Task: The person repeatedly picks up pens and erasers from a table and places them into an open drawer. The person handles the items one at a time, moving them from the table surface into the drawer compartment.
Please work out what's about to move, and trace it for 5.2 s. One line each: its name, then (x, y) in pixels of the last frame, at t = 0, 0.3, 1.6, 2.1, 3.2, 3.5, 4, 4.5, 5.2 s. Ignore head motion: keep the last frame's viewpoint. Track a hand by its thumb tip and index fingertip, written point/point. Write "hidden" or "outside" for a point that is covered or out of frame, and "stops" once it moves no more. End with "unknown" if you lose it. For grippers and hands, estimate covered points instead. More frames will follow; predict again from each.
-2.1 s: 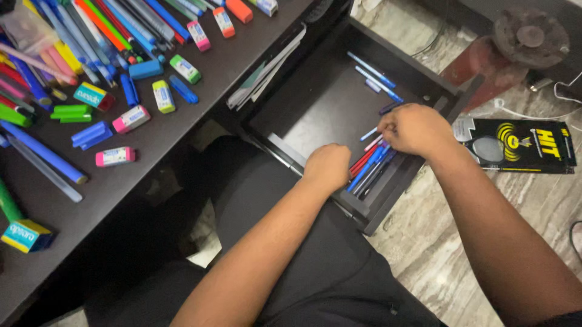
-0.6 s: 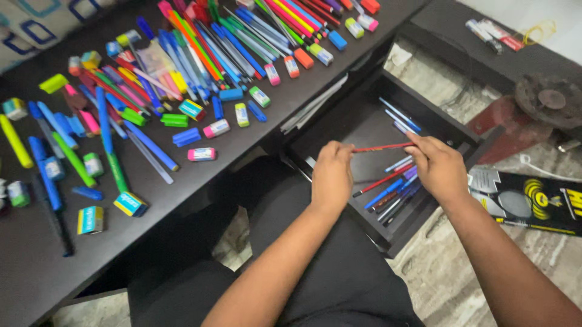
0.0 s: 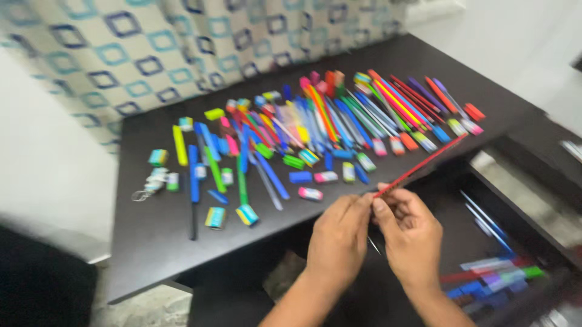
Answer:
red pencil: (420, 166) (309, 152) (272, 132) hidden hidden hidden hidden hidden hidden
red pencil: (473, 273) (473, 273) (473, 273) (473, 273) (483, 247) (477, 241) (432, 216) (308, 164) (265, 130)
left hand: (367, 212)/(370, 195) (271, 180)/(263, 156) (324, 188)/(316, 159) (463, 270)/(473, 256) (433, 249)/(434, 245) (423, 239)/(427, 231) (389, 220)/(393, 209) (372, 207)/(380, 181) (289, 179)/(279, 149)
right hand: (377, 200)/(382, 187) (317, 175)/(319, 160) (486, 195)/(489, 192) (501, 270)/(503, 262) (506, 253)/(507, 248) (501, 242)/(506, 243) (434, 216)/(439, 209) (366, 183)/(366, 172) (298, 138)/(301, 133)

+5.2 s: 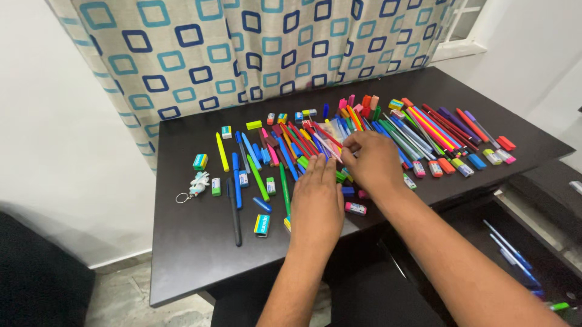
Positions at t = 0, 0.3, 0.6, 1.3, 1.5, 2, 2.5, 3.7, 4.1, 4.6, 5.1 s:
red pencil: (330, 139) (319, 140) (316, 141) hidden hidden hidden hidden hidden hidden hidden hidden
solid blue pen: (481, 315) (481, 315) (481, 315) (481, 315) (481, 315) (481, 315) (481, 315) hidden (467, 284) (464, 260) (431, 180)
left hand: (339, 187)/(331, 159) (340, 188)/(330, 161) (340, 188)/(330, 161) (381, 184)/(339, 141) (395, 191)/(356, 148) (501, 289)/(484, 243) (471, 297)/(477, 294) (458, 298)/(454, 288) (458, 279)/(460, 274) (465, 250)/(462, 239) (403, 178)/(385, 138)
right hand: (345, 150)/(347, 146) (333, 156)/(336, 151) (333, 156)/(334, 151) (415, 168)/(422, 152) (463, 187)/(468, 173) (540, 260)/(537, 261) (512, 309)/(501, 296) (486, 300)/(487, 293) (487, 292)/(489, 285) (493, 285)/(491, 268) (447, 214)/(456, 199)

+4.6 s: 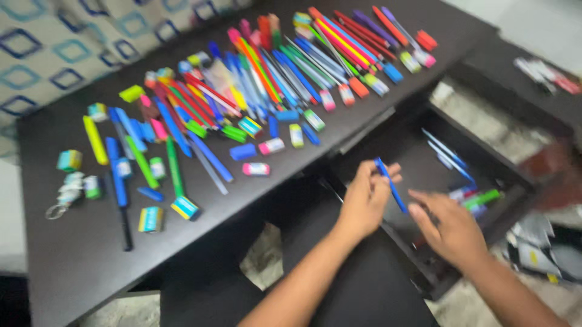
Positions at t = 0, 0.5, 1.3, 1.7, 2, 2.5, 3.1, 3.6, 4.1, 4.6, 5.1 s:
solid blue pen: (391, 185) (336, 113) (213, 82) stops
white pen with red cap: (448, 200) (448, 200) (448, 200) (448, 200) (448, 200) (448, 200) (448, 200) (432, 194) (436, 186) (437, 177) (445, 172)
left hand: (385, 179)/(384, 167) (272, 124)/(243, 74) (55, 148)/(35, 124) (69, 142)/(49, 122) (71, 139)/(30, 110) (358, 189)/(330, 119) (399, 182)/(389, 188) (393, 180)/(387, 193) (396, 179)/(388, 188) (408, 191)/(398, 181) (406, 198)/(407, 190)
right hand: (411, 208)/(411, 190) (342, 153)/(352, 134) (216, 106)/(227, 96) (222, 97)/(227, 90) (285, 97)/(285, 74) (467, 179)/(482, 161) (432, 211)/(467, 175) (426, 205)/(444, 181) (435, 188)/(444, 175) (432, 175)/(437, 174) (440, 170)/(436, 172)

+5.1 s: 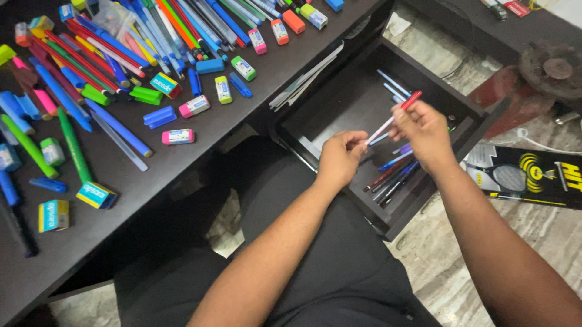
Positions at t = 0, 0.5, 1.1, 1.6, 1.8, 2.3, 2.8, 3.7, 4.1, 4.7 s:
white pen with red cap: (393, 118) (380, 125) (373, 110) outside outside outside hidden hidden hidden hidden
bright green pen: (432, 144) (432, 144) (432, 144) (432, 144) (432, 144) (432, 144) (432, 144) (432, 144) (432, 144) (398, 157)
left hand: (364, 147)/(365, 139) (353, 142)/(346, 119) (177, 51)/(144, 19) (125, 48)/(89, 14) (112, 56)/(65, 16) (122, 61)/(78, 21) (130, 55)/(94, 18) (387, 160)/(371, 129) (364, 141)/(354, 138) (361, 139)/(356, 138)
right hand: (396, 112)/(393, 115) (364, 141)/(365, 134) (368, 138)/(375, 121) (203, 23)/(213, 14) (182, 26)/(201, 21) (157, 26)/(162, 15) outside (436, 127)/(431, 121) (411, 146)/(429, 120) (391, 140)/(393, 123)

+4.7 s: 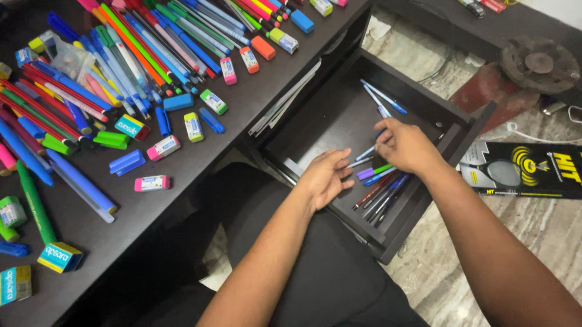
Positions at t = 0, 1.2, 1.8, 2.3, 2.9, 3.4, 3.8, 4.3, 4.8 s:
bright green pen: (384, 168) (344, 176) (252, 149) (109, 82) (102, 76) stops
purple pen cap: (366, 174) (318, 165) hidden hidden hidden (58, 203) stops
clear pen with black cap: hidden hidden (292, 196) (292, 196) (292, 196) (292, 196) (292, 196) (347, 152) (345, 145)
left hand: (347, 151)/(344, 149) (309, 163)/(307, 152) outside outside outside (274, 200)/(232, 131) (335, 184)/(330, 171) (327, 166)/(328, 165) (334, 164)/(330, 155)
right hand: (377, 149)/(378, 132) (335, 174)/(335, 142) (243, 152)/(242, 96) (107, 99)/(88, 51) (124, 73)/(120, 23) (409, 94)/(404, 96) (377, 151)/(374, 138) (372, 157)/(371, 144) (370, 147)/(372, 134)

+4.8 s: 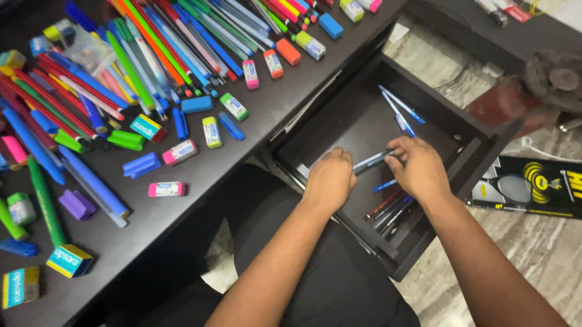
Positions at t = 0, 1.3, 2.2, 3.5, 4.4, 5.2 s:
clear pen with black cap: (375, 161) hidden outside hidden hidden hidden
light blue ballpoint pen: (384, 165) (384, 165) (384, 165) (384, 165) (385, 177) (356, 186)
left hand: (352, 174)/(348, 165) (193, 184)/(158, 163) (61, 153)/outside (264, 200)/(160, 131) (318, 174)/(311, 147) (343, 195)/(340, 186)
right hand: (388, 159)/(391, 146) (208, 104)/(211, 88) (122, 60)/(134, 52) (370, 108)/(379, 93) (384, 183)/(383, 173) (364, 189)/(364, 172)

